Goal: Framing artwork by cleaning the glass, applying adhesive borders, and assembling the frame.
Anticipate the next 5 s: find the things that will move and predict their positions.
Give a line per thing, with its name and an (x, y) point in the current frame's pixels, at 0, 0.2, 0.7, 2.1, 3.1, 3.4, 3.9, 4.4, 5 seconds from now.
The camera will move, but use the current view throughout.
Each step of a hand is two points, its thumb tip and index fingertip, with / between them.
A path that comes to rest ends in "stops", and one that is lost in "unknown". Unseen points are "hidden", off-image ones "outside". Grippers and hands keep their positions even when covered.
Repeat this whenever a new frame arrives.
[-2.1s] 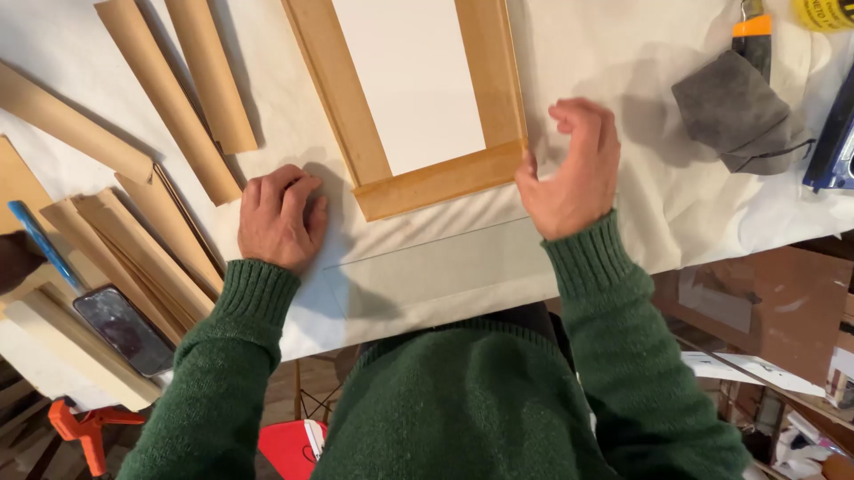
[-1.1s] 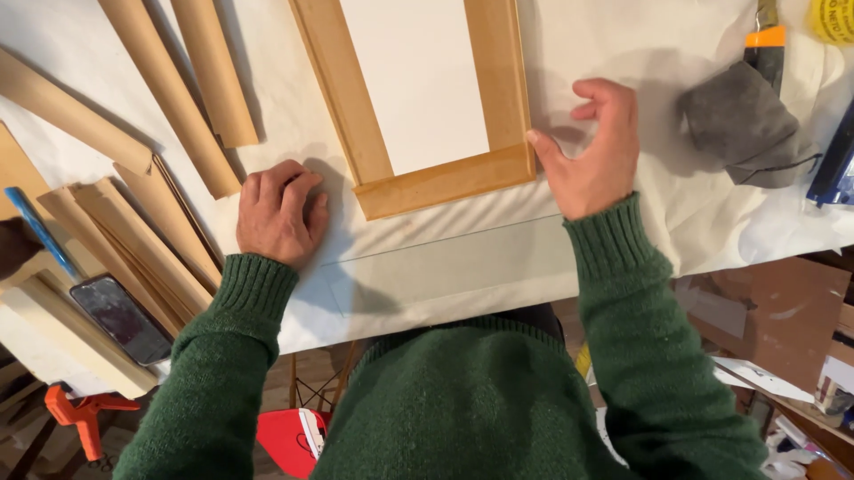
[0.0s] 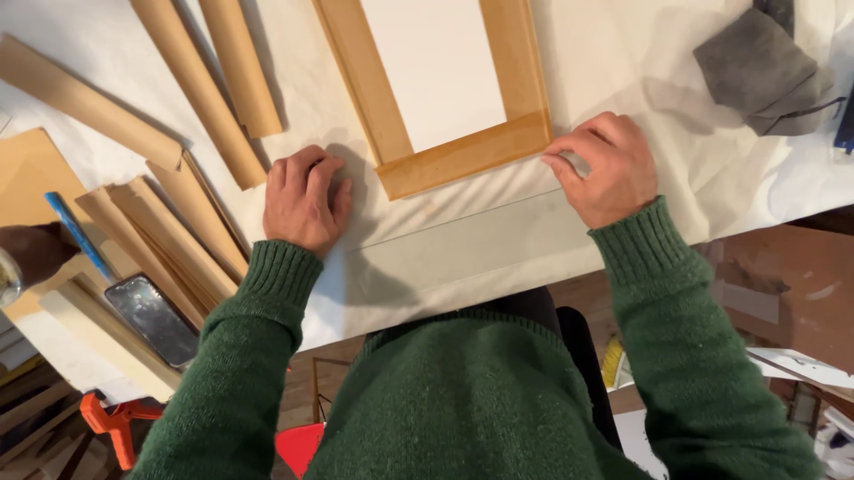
gray cleaning cloth: (761, 73) (761, 73) (761, 73) (761, 73) (761, 73) (761, 73) (741, 59) (705, 166) (560, 259)
left hand: (344, 182)/(335, 161) (342, 183)/(333, 161) (343, 186)/(331, 163) (340, 182)/(327, 162) (377, 172)/(368, 176) (368, 216)/(343, 204) (515, 230)/(489, 215) (646, 185)/(602, 139) (531, 252)/(509, 210)
right hand: (551, 159)/(560, 153) (520, 163)/(527, 159) (412, 192)/(419, 185) (396, 179)/(405, 185) (507, 188)/(522, 178) (679, 135)/(714, 112) (722, 101)/(750, 66) (777, 137)/(723, 129) (589, 258)/(542, 228)

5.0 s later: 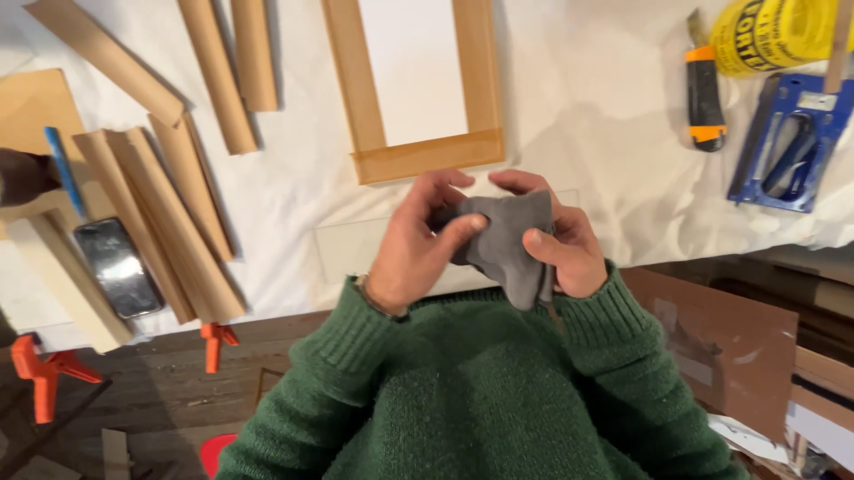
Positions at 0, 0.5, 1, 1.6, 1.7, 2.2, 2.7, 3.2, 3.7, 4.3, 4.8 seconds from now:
gray cleaning cloth: (507, 240) (506, 168) (481, 155) (406, 182) (408, 191) (495, 209) (649, 152) stops
left hand: (481, 222)/(469, 184) (303, 115)/(301, 132) (320, 85)/(338, 101) (327, 87)/(325, 114) (325, 85)/(325, 112) (322, 103)/(329, 124) (315, 146)/(318, 154) (292, 167)/(295, 174) (288, 171)/(292, 176) (287, 170)/(290, 175) (300, 165)/(301, 171)
right hand: (527, 228)/(494, 204) (459, 182)/(479, 163) (435, 174)/(448, 154) (346, 186)/(362, 174) (335, 186)/(352, 176) (414, 214)/(443, 199) (510, 155)/(527, 157) (350, 157)/(364, 156) (353, 144)/(372, 149) (357, 181)/(368, 162) (392, 176)/(395, 174)

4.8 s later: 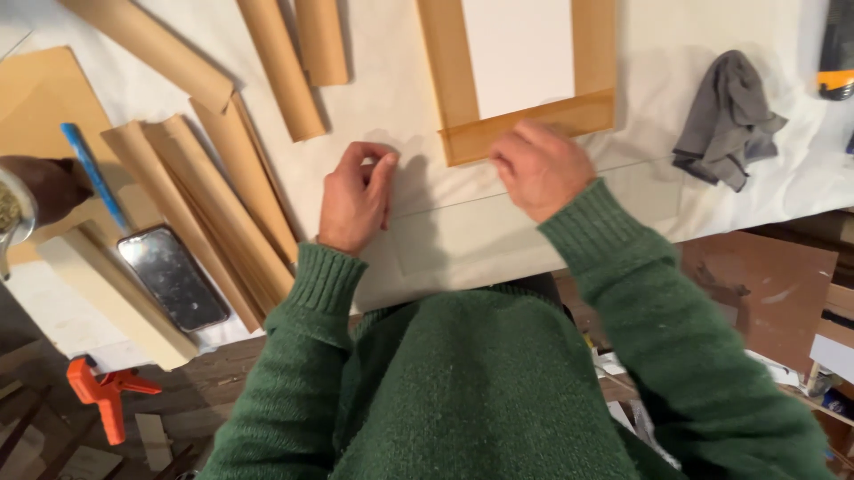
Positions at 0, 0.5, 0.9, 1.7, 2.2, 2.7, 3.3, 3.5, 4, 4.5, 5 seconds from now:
wooden frame with purple heart artwork: (519, 53) (519, 53) (519, 53) outside outside outside outside outside outside outside outside
left hand: (395, 157)/(390, 163) (412, 112)/(402, 107) (458, 84)/(431, 72) outside outside outside outside unknown
right hand: (495, 161)/(500, 159) (663, 85)/(681, 47) (652, 67)/(682, 22) outside outside outside unknown

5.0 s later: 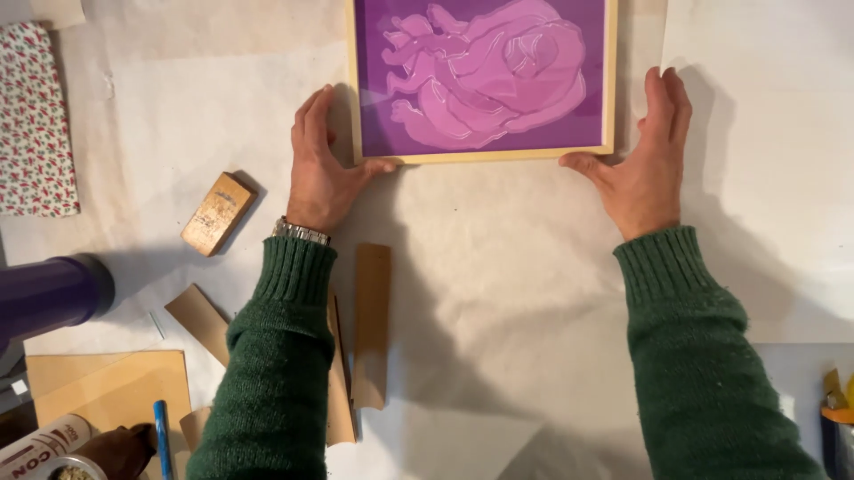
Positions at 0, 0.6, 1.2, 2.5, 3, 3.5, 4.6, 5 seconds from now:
wooden frame with purple heart artwork: (483, 73) (481, 46) (534, 78) (534, 78) (534, 78) hidden hidden hidden
wooden frame with gray portrait on red: hidden hidden hidden outside outside outside (497, 356) (497, 356)
left hand: (394, 169)/(325, 85) (389, 143)/(311, 79) (541, 295)/(546, 325) outside outside outside/(721, 393) outside/(341, 456) outside
right hand: (561, 158)/(657, 68) (564, 127)/(655, 41) (682, 476)/outside unknown

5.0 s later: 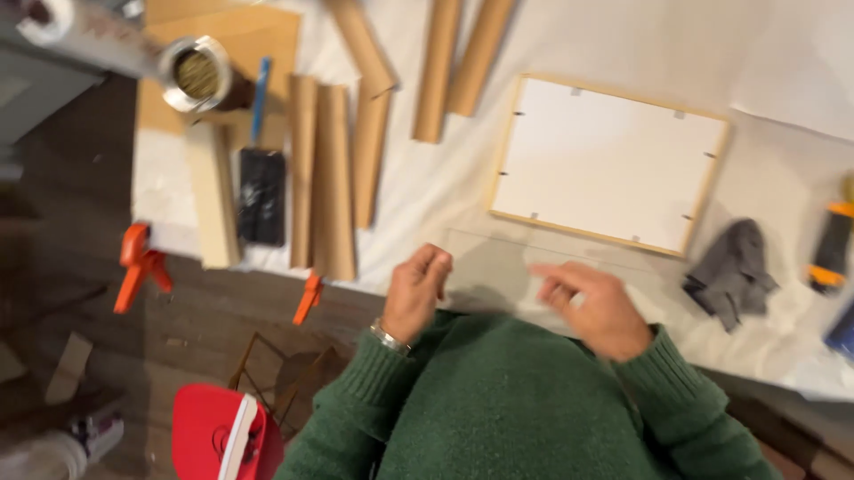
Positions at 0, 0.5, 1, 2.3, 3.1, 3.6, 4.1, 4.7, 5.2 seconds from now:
brown paper tape strip: hidden outside (324, 229) (622, 307) stops
black and orange utility knife: (834, 240) (834, 240) (834, 240) (834, 240) (834, 240) (834, 240) (834, 240) (834, 240) (812, 236)
left hand: (446, 258)/(447, 273) (429, 363)/(423, 393) (420, 387)/(409, 409) (470, 314)/(455, 315) (593, 359)/(575, 357) (635, 371)/(612, 369) (738, 379)/(716, 373) (725, 352)/(723, 344) outside
right hand: (551, 302)/(538, 275) (381, 437)/(400, 404) (379, 313)/(371, 305) (690, 334)/(687, 328) outside outside outside outside outside

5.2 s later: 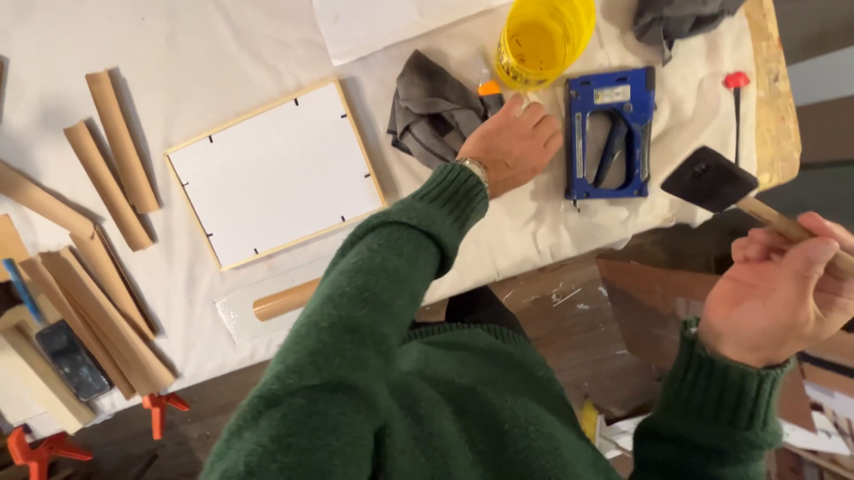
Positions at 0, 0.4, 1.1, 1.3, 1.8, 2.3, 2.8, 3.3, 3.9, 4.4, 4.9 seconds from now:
black foam brush with wooden handle: (750, 204) (728, 262) (352, 301) (308, 304) (429, 247) (370, 251) (335, 265) (361, 260) (461, 246) (469, 253) (256, 327)
black and orange utility knife: (491, 96) (518, 119) (213, 344) (246, 323) (247, 319) (247, 322) (243, 324) (243, 325) (211, 327) (182, 327) (115, 325)
left hand: (533, 149)/(536, 134) (523, 178)/(527, 168) (170, 371)/(140, 362) (203, 348)/(177, 339) (209, 340)/(181, 332) (211, 339)/(179, 332) (208, 339)/(180, 331) (206, 340)/(185, 325) (170, 343)/(147, 329) (131, 340)/(110, 328) (62, 339)/(40, 330)
right hand: (814, 250)/(790, 239) (799, 321)/(766, 309) (350, 303)/(358, 297) (297, 305)/(307, 301) (415, 247)/(424, 245) (367, 256)/(368, 248) (338, 269)/(340, 262) (372, 265)/(372, 259) (449, 256)/(448, 247) (465, 268)/(471, 264) (232, 346)/(244, 346)

